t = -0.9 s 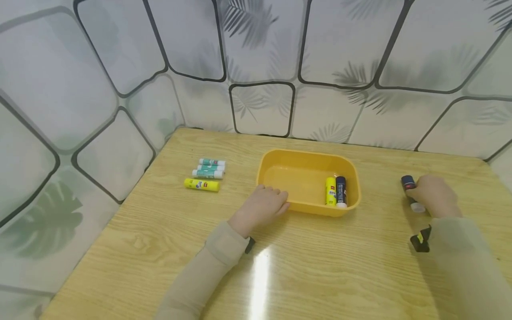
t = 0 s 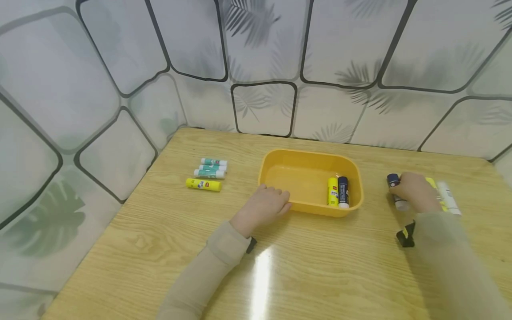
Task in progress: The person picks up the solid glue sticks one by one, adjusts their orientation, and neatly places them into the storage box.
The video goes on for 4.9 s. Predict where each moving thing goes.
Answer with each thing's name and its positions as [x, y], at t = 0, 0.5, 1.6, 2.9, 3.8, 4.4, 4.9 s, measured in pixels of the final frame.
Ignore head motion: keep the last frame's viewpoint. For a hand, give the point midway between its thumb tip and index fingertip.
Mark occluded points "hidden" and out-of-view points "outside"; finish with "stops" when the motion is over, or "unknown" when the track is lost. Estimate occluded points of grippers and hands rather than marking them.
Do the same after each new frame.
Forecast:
dark navy glue stick with red logo: [398, 191] [390, 191] [381, 190] [356, 169] [320, 182] [320, 185] [321, 187]
right hand: [396, 191] [386, 188] [378, 181] [354, 159] [318, 171] [317, 175] [319, 178]

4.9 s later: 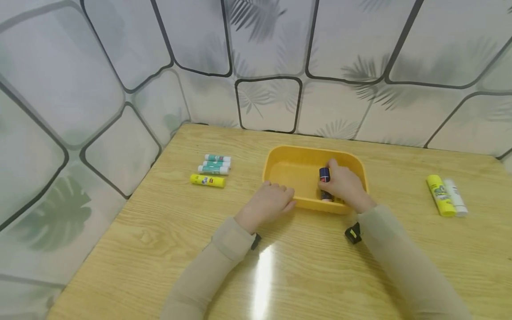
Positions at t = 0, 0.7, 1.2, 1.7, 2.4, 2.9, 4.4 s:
right hand: [324, 176] [323, 180] [325, 179] [325, 179] [324, 179] [325, 178] [343, 164]

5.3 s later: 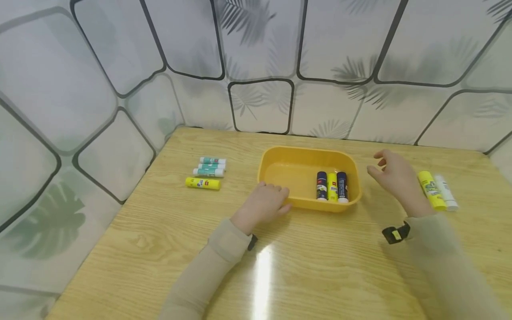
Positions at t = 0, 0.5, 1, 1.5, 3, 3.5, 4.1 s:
large yellow glue stick: [432, 191] [431, 191] [430, 191] [430, 191] [408, 188] [400, 187] [397, 187]
right hand: [370, 162] [387, 169] [402, 173] [417, 176] [405, 181] [396, 179] [393, 179]

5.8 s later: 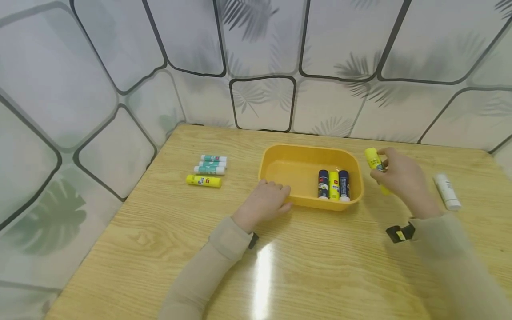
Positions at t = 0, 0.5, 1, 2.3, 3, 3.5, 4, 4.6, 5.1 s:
large yellow glue stick: [378, 172] [362, 167] [341, 167] [310, 174] [306, 176] [307, 176] [306, 180] stops
right hand: [374, 161] [360, 159] [339, 159] [307, 163] [303, 169] [303, 168] [303, 173] stops

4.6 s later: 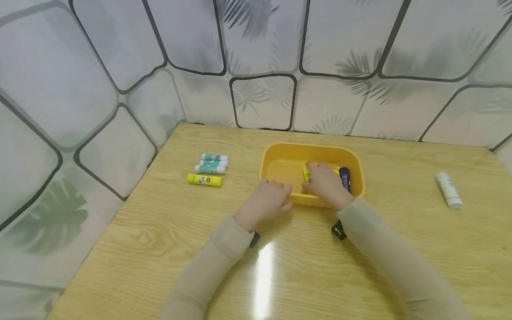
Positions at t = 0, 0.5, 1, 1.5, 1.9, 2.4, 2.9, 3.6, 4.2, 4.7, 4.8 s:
right hand: [305, 174] [306, 174] [308, 174] [307, 175] [307, 174] [307, 176] [307, 176] [307, 174] [308, 168] [321, 163] [327, 163]

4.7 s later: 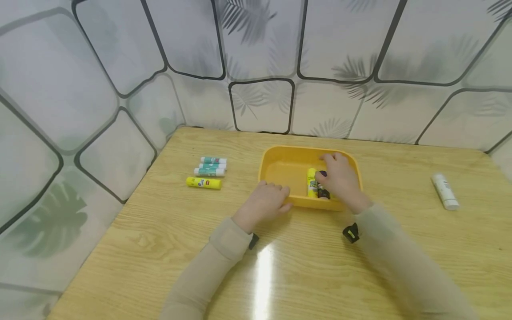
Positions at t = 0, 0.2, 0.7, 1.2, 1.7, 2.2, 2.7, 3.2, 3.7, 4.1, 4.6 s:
white glue stick: [446, 192] [446, 192] [446, 192] [446, 192] [446, 192] [446, 192] [444, 191] [443, 191] [441, 191] [435, 190] [430, 190]
right hand: [319, 166] [325, 165] [349, 164] [364, 166] [377, 168] [401, 169] [424, 172] [437, 177] [438, 179] [432, 180] [426, 178]

